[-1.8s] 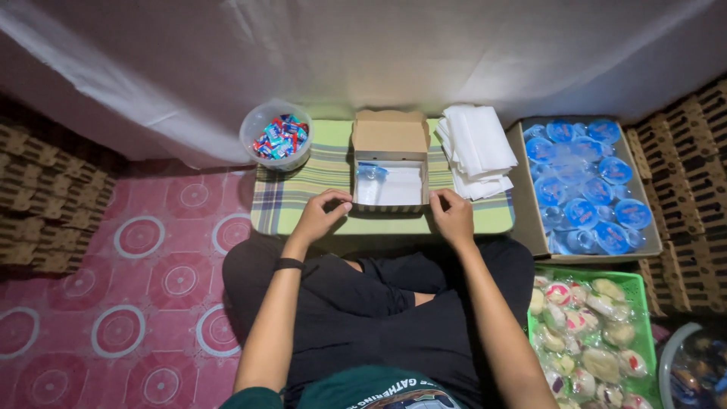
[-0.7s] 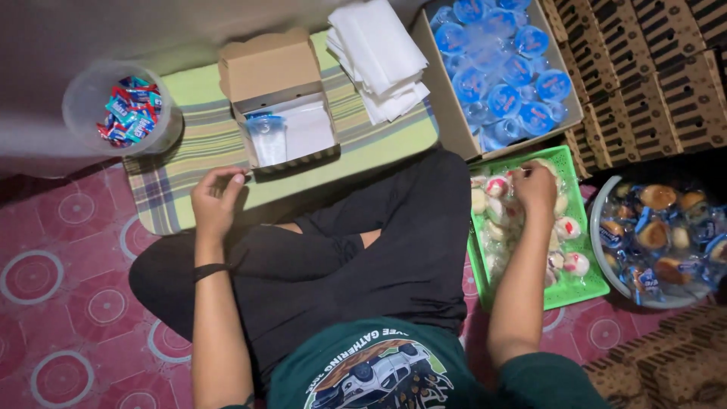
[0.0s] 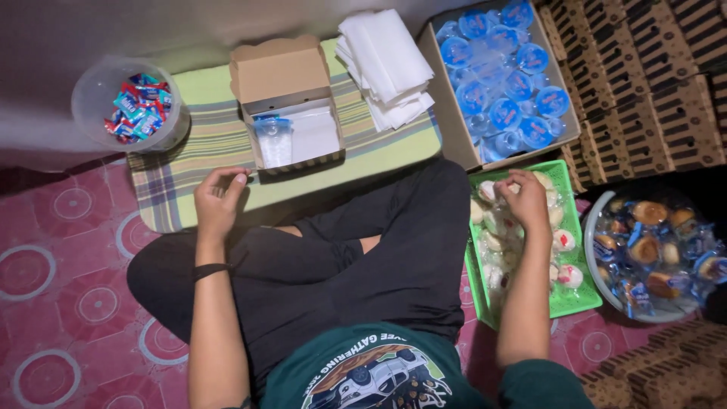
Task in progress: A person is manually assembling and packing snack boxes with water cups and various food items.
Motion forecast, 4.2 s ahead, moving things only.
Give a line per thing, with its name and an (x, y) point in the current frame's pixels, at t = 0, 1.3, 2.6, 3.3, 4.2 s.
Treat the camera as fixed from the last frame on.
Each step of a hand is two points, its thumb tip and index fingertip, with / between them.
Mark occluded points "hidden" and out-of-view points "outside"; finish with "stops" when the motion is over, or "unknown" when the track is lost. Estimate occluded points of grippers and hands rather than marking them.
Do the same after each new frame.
wrapped round white bun with red marking: (511, 190) (307, 153) (321, 144) (316, 162) (316, 164)
left hand: (244, 177)/(244, 170) (323, 178)/(294, 124) (316, 166)/(304, 130) (304, 173)/(298, 159) (287, 165)/(285, 154)
right hand: (498, 186)/(504, 188) (337, 152)/(319, 131) (341, 152)/(320, 121) (341, 166)/(329, 139) (332, 158)/(334, 154)

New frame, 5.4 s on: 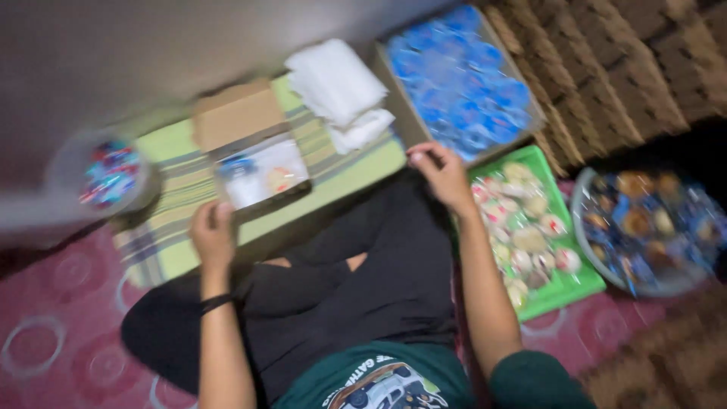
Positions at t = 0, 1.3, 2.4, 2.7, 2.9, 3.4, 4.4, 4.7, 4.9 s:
blue Susu Vanila bread packet: hidden (563, 151) (291, 158) (276, 163) (266, 162) (265, 162) (265, 161) (270, 161) (272, 162)
left hand: (225, 204)/(223, 203) (228, 203)/(227, 204) (258, 179)/(259, 174) (237, 175)/(242, 174) (229, 170)/(231, 168) (233, 169)/(234, 168) (255, 174)/(242, 153) (266, 183)/(258, 166) (266, 184)/(257, 165)
right hand: (416, 156)/(411, 152) (593, 149)/(595, 143) (320, 142)/(319, 140) (307, 144)/(306, 144) (291, 146)/(293, 138) (290, 140)/(292, 133) (289, 152)/(271, 135) (288, 162)/(278, 148) (292, 163)/(283, 150)

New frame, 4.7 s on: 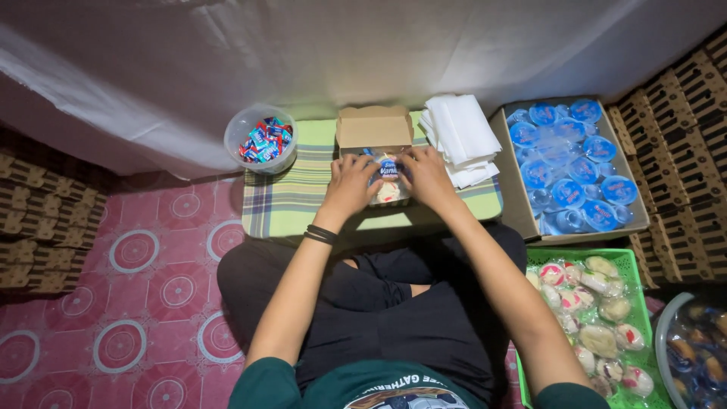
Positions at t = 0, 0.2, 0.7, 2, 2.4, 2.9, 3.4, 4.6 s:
brown patterned cardboard snack box: (375, 148) (375, 148) (375, 148) (381, 159) (380, 158) (382, 159) (381, 157) (379, 166)
left hand: (379, 184)/(379, 168) (380, 184)/(379, 167) (378, 183)/(378, 169) (341, 174)/(344, 169) (342, 175)/(341, 188) (337, 183)/(340, 166) (345, 180)/(344, 171) (351, 194)/(351, 166)
right hand: (402, 175)/(399, 161) (402, 178)/(400, 165) (402, 178)/(400, 167) (421, 175)/(421, 168) (420, 170)/(419, 165) (421, 179)/(421, 167) (422, 175)/(422, 165) (409, 191)/(404, 163)

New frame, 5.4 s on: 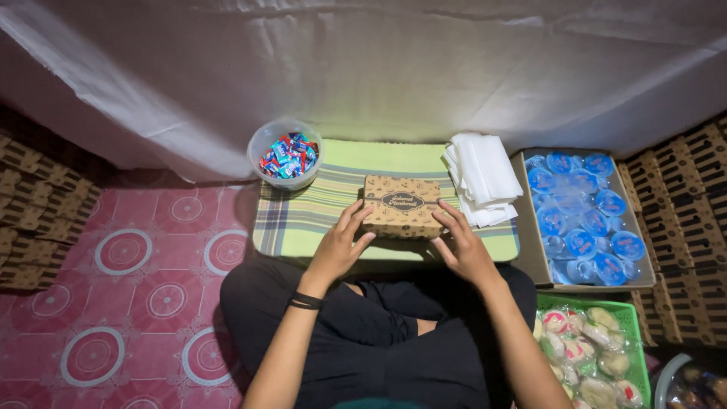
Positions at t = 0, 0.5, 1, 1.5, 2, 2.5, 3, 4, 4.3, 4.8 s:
brown patterned cardboard snack box: (402, 204) (403, 205) (403, 202) (402, 204) (401, 202) (401, 198) (401, 197) (377, 213) (305, 227) (167, 207)
left hand: (373, 236)/(374, 209) (371, 238)/(372, 213) (387, 234)/(372, 212) (379, 222)/(371, 213) (373, 218)/(361, 196) (371, 215)/(362, 194) (372, 212)/(362, 192) (344, 227)/(317, 223) (300, 244)/(291, 239) (169, 231)/(161, 243)
right hand: (433, 239)/(431, 212) (431, 241)/(431, 218) (424, 234)/(430, 215) (425, 237)/(429, 217) (429, 225)/(437, 203) (430, 223)/(439, 198) (430, 221)/(440, 196) (422, 233)/(434, 215) (363, 255)/(375, 221) (386, 232)/(386, 220)

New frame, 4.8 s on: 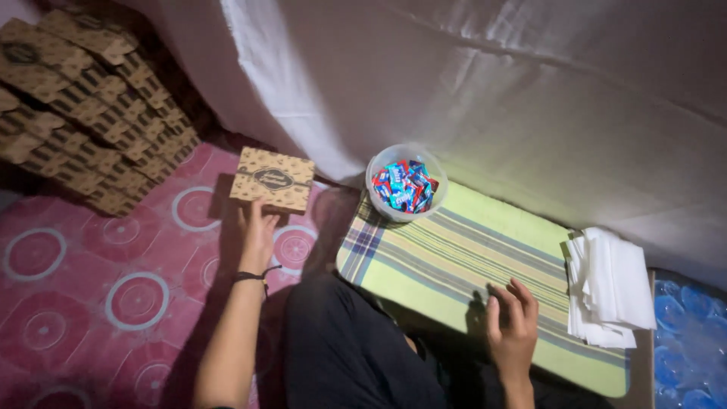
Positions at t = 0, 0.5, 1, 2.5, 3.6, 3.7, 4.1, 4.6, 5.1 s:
brown patterned cardboard snack box: (273, 180) (266, 142) (240, 131) (228, 122) (258, 135) stops
left hand: (264, 203)/(244, 207) (259, 155)/(259, 160) (225, 139)/(227, 141) (238, 151)/(242, 140) (404, 239)/(408, 232) (446, 261)/(452, 256) (463, 265)/(464, 257) (460, 261)/(463, 253) (463, 258)/(467, 247)
right hand: (491, 303)/(497, 290) (480, 282)/(484, 272) (479, 280)/(482, 272) (478, 276)/(480, 268) (474, 270)/(475, 267) (472, 270)/(472, 267) (481, 270)/(479, 266) outside outside

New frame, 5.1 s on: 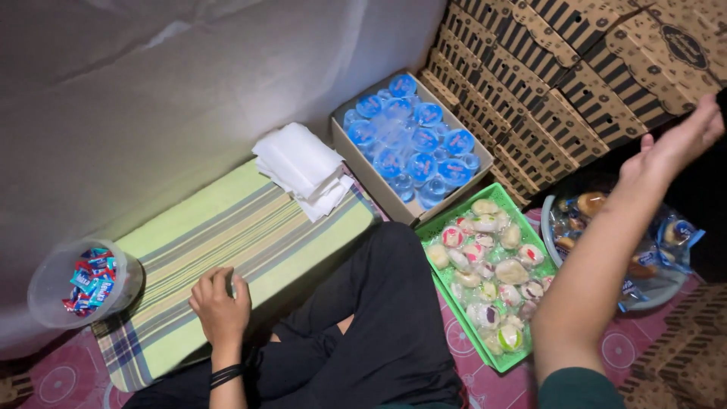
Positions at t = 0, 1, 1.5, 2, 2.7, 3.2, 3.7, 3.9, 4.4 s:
brown patterned cardboard snack box: (677, 52) (666, 42) (656, 55) (493, 132) (246, 279) (238, 285) (220, 264) (200, 268) (193, 274)
left hand: (237, 280)/(230, 270) (238, 278)/(231, 269) (237, 279)/(230, 270) (245, 291)/(240, 283) (213, 304)/(207, 284) (226, 300)/(199, 286) (236, 284)/(200, 285) (256, 293)/(246, 283) (259, 297)/(246, 280)
right hand: (710, 102)/(709, 100) (669, 74)/(722, 84) (705, 90)/(689, 80) (598, 165)/(597, 145) (290, 271)/(299, 241) (285, 281)/(290, 244) (284, 270)/(287, 244) (274, 284)/(276, 258) (252, 280)/(243, 259)

